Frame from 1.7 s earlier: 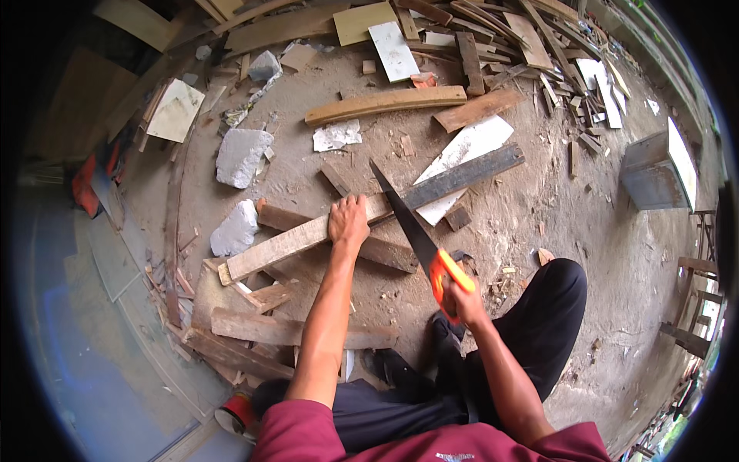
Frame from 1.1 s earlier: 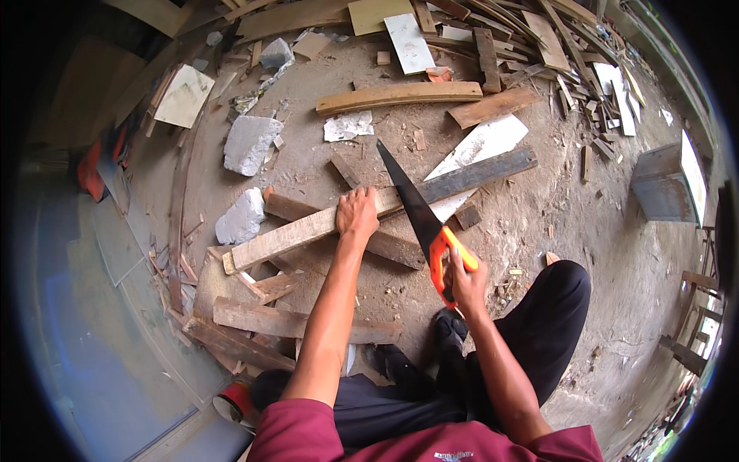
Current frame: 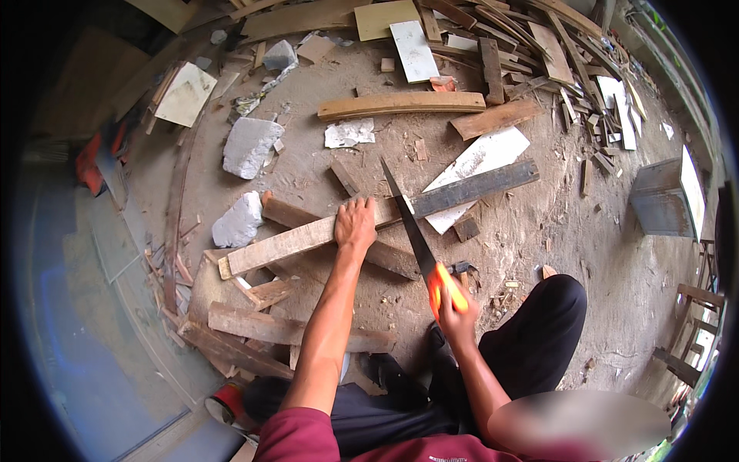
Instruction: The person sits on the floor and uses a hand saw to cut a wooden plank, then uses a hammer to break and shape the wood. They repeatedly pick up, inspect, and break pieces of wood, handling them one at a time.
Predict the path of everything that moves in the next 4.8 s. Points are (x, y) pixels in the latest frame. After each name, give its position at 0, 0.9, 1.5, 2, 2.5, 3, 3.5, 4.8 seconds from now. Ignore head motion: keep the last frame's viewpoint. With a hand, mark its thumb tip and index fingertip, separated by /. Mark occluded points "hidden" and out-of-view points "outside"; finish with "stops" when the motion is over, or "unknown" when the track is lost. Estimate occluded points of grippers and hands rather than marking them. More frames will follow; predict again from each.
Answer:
hand saw with orange handle: (421, 247) (536, 232) (512, 367) outside outside outside outside (517, 269)
pale wooden plank: (315, 234) (380, 283) (358, 389) (352, 405) (348, 392) (360, 402) (365, 394) (353, 362)
left hand: (364, 218)/(367, 201) (424, 279)/(360, 259) (359, 379)/(296, 363) (310, 420)/(337, 375) (304, 388)/(297, 368) (299, 405)/(297, 398) (303, 399)/(304, 396) (295, 369)/(318, 344)
right hand: (444, 286)/(448, 275) (532, 273)/(535, 260) (531, 383)/(527, 364) outside/(464, 458) outside outside outside (477, 293)/(494, 276)

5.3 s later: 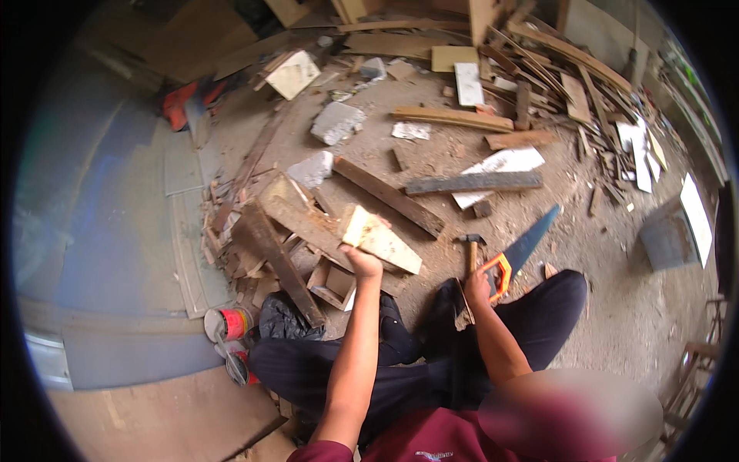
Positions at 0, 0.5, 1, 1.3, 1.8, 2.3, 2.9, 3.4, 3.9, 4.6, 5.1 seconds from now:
pale wooden plank: (380, 240) (369, 236) (382, 231) (366, 219) (385, 228) (389, 225) (394, 223) (382, 227) (398, 226) stops
claw hammer with wooden handle: (472, 256) (463, 236) (432, 252) (372, 252) (386, 243) (390, 245) (432, 301) (394, 303) (408, 284) (388, 254) (417, 272)
left hand: (335, 251)/(366, 214) (321, 228)/(368, 206) (343, 207)/(382, 202) (339, 210)/(365, 199) (348, 200)/(376, 190) (362, 204)/(379, 195) (365, 202)/(386, 196) (353, 212)/(366, 203) (369, 208)/(386, 199) (373, 205)/(379, 198) (369, 208)/(390, 200)
right hand: (471, 278)/(477, 275) (460, 256)/(463, 262) (421, 287)/(415, 275) (390, 275)/(395, 276) (399, 270)/(403, 271) (398, 268)/(401, 267) (399, 284)/(405, 276) (376, 297)/(383, 278) (399, 287)/(400, 273) (405, 276)/(406, 275) (418, 291)/(414, 278)

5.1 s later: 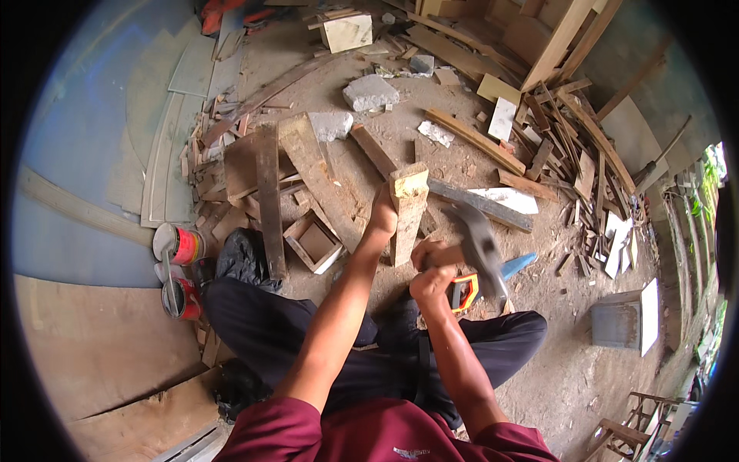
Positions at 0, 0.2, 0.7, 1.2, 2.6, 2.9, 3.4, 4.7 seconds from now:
claw hammer with wooden handle: (462, 252) (454, 274) (425, 229) (418, 226) (418, 230) (471, 270) (468, 261) (460, 242)
right hand: (434, 272)/(419, 260) (425, 263)/(417, 252) (419, 249)/(412, 258) (416, 245)/(408, 251) (413, 256)/(404, 257) (428, 274)/(413, 258) (431, 268)/(421, 253) (446, 265)/(432, 260)

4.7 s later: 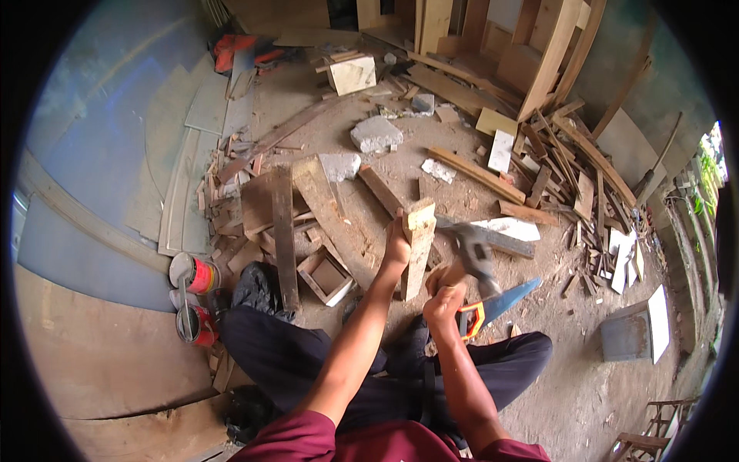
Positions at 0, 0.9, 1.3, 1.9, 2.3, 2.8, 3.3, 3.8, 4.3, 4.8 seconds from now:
claw hammer with wooden handle: (461, 268) (437, 247) (438, 250) (440, 251) (425, 260) (437, 259) (425, 265) (426, 258) (421, 263) (426, 259)
left hand: (400, 211)/(423, 215) (390, 210)/(407, 212) (405, 220)/(422, 222) (394, 221)/(414, 222) (401, 227)/(414, 225) (407, 229)/(418, 225) (393, 224)/(420, 228) (376, 222)/(409, 223) (382, 221)/(413, 224) (385, 221)/(414, 219)
right hand: (448, 289)/(436, 286) (435, 270)/(425, 286) (441, 277)/(435, 290) (437, 276)/(429, 293) (426, 281)/(422, 292) (436, 280)/(430, 299) (426, 288)/(422, 298) (427, 285)/(419, 304) (421, 283)/(422, 297) (428, 284)/(425, 303)

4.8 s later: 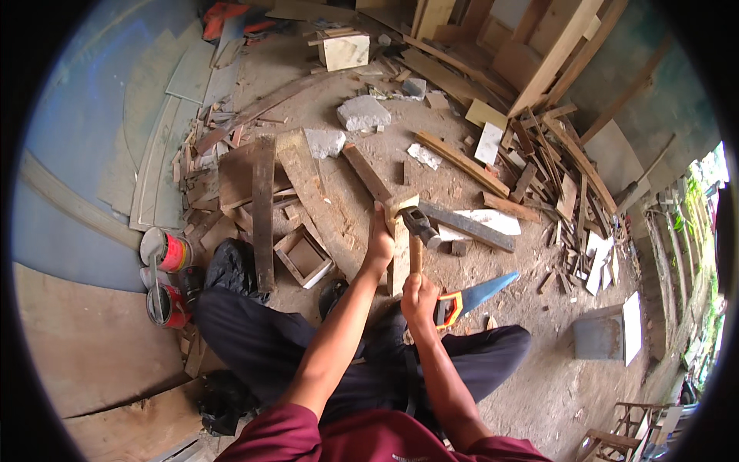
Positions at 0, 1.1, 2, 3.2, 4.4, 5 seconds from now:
pale wooden plank: (401, 237) (404, 232) (408, 225) (400, 227) (409, 252) (409, 259)
claw hammer with wooden handle: (416, 247) hidden (426, 280) stops
left hand: (372, 205)/(403, 205) (377, 216)/(404, 220) (387, 213)/(407, 220) (386, 224)/(399, 227) (390, 247)/(410, 239) (411, 271)/(398, 245)
right hand: (414, 273)/(408, 292) (420, 245)/(428, 227) (423, 239)/(424, 228) (412, 241)/(416, 233) (406, 273)/(420, 261) (397, 291)/(426, 255)

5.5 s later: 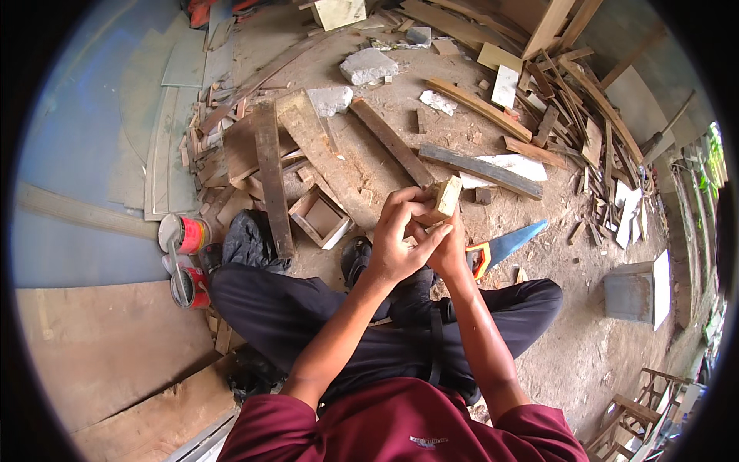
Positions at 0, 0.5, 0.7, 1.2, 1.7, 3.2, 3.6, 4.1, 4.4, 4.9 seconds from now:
hand saw with orange handle: (502, 247) (502, 247) (502, 247) (499, 247) (502, 248) (484, 214) (494, 214) (496, 215) (484, 214) (521, 183)
pale wooden plank: (445, 203) (436, 202) (428, 199) (416, 183) (400, 176) (413, 167) (418, 165) (422, 169) (434, 184) (420, 146)
left hand: (447, 227)/(430, 207) (447, 223)/(430, 176) (439, 220)/(422, 172) (430, 206)/(403, 157) (419, 191)/(398, 156) (429, 171)/(415, 153) (437, 167)/(420, 150) (437, 178)/(419, 163) (453, 185)/(437, 170) (436, 166)/(412, 150)
right hand: (410, 224)/(436, 187) (408, 236)/(420, 190) (418, 235)/(438, 195) (455, 265)/(471, 257) (461, 260)/(478, 256) (555, 295)/(536, 312) (562, 299)/(550, 325) (568, 297)/(547, 317) (548, 294)/(535, 325) (547, 274)/(534, 291)

